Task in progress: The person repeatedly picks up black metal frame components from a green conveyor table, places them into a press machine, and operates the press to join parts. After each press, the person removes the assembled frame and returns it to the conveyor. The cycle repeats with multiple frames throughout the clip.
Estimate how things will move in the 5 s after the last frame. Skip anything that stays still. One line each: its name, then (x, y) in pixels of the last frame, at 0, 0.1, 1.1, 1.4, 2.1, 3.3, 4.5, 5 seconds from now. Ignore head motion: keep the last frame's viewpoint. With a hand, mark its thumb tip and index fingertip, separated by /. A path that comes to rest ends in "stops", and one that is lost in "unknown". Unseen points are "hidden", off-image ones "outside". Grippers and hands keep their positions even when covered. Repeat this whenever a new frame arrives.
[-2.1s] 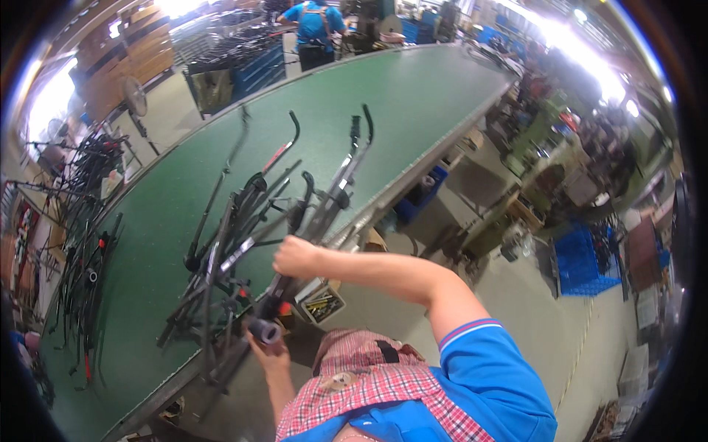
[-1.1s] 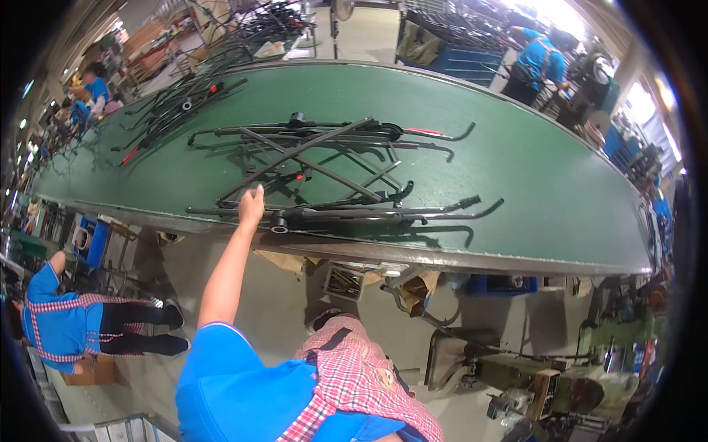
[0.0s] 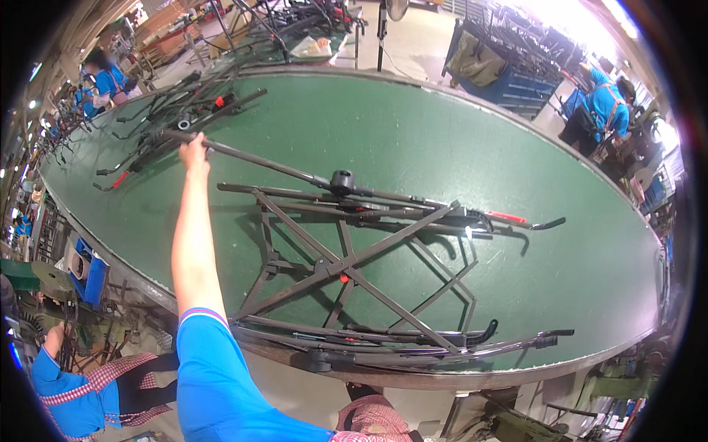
black metal folding stroller frame: (345, 265) (353, 262) (335, 241) stops
left hand: (204, 130)/(201, 130) (229, 84)/(218, 81) (505, 401)/(526, 389) (491, 377)/(513, 360) (492, 386)/(511, 354) (496, 387)/(517, 357) (561, 331)/(569, 310) (582, 284)/(580, 277)
right hand: (429, 418)/(432, 416) (434, 424)/(437, 422) outside outside outside outside (517, 416)/(521, 414) (532, 415)/(532, 413)

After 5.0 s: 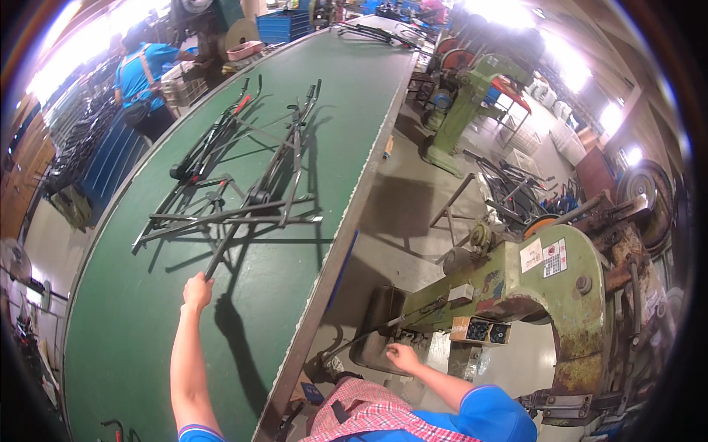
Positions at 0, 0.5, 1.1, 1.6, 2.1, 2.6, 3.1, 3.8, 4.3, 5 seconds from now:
black metal folding stroller frame: (234, 177) (175, 334) (170, 388) (148, 426) outside outside (153, 406) hidden hidden outside
left hand: (212, 282)/(203, 283) (184, 430)/(176, 429) (235, 437)/(243, 425) outside outside outside/(246, 436) (253, 393)/(253, 380) outside/(193, 434) unknown
right hand: (387, 352)/(388, 345) (308, 310)/(288, 289) (253, 368)/(240, 366) (223, 366)/(217, 358) (221, 404)/(215, 384) (182, 380)/(175, 379) (241, 416)/(196, 412) outside unknown

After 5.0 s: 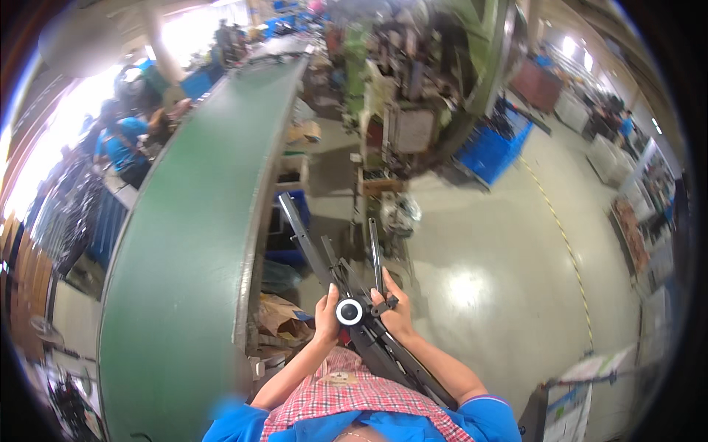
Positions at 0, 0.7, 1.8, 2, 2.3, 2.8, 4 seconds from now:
black metal folding stroller frame: (354, 315) (381, 281) (386, 277) (386, 281) (385, 274) (391, 270) (416, 277)
left hand: (330, 287)/(342, 297) (362, 257)/(371, 272) (365, 191)/(366, 186) (368, 186)/(368, 187) (381, 191)/(380, 192) (398, 213)/(396, 211) (427, 311)/(421, 303)
right hand: (373, 292)/(382, 267) (398, 258)/(407, 241) (403, 270)/(410, 253) (402, 276)/(411, 260) (401, 267)/(411, 250) (401, 268)/(403, 264) (403, 207)/(403, 207)

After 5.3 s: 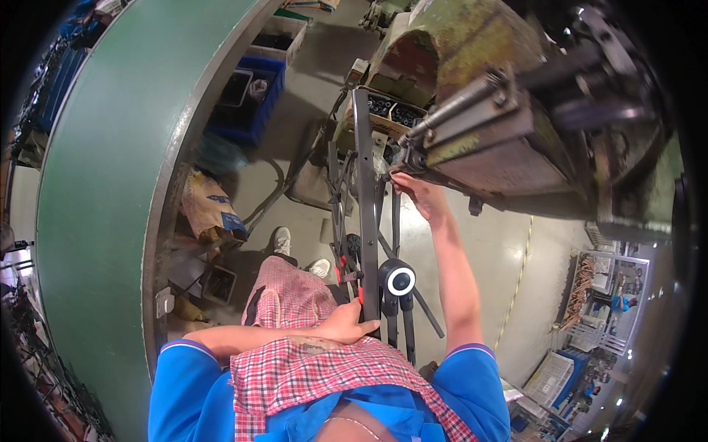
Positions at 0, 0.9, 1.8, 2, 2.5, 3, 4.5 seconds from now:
black metal folding stroller frame: (378, 271) (391, 283) (403, 283) (405, 283) (410, 280) (366, 260) (134, 400)
left hand: (376, 323)/(370, 303) (349, 179)/(383, 148) (362, 188)/(380, 153) (364, 187)/(381, 148) (366, 187)/(402, 142) (367, 260)/(360, 261) (169, 409)/(168, 399)
right hand: (398, 175)/(396, 172) (399, 344)/(396, 332) (421, 341)/(420, 335) (421, 339)/(424, 337) (425, 340)/(431, 338) (405, 354)/(409, 344) (142, 376)/(134, 381)

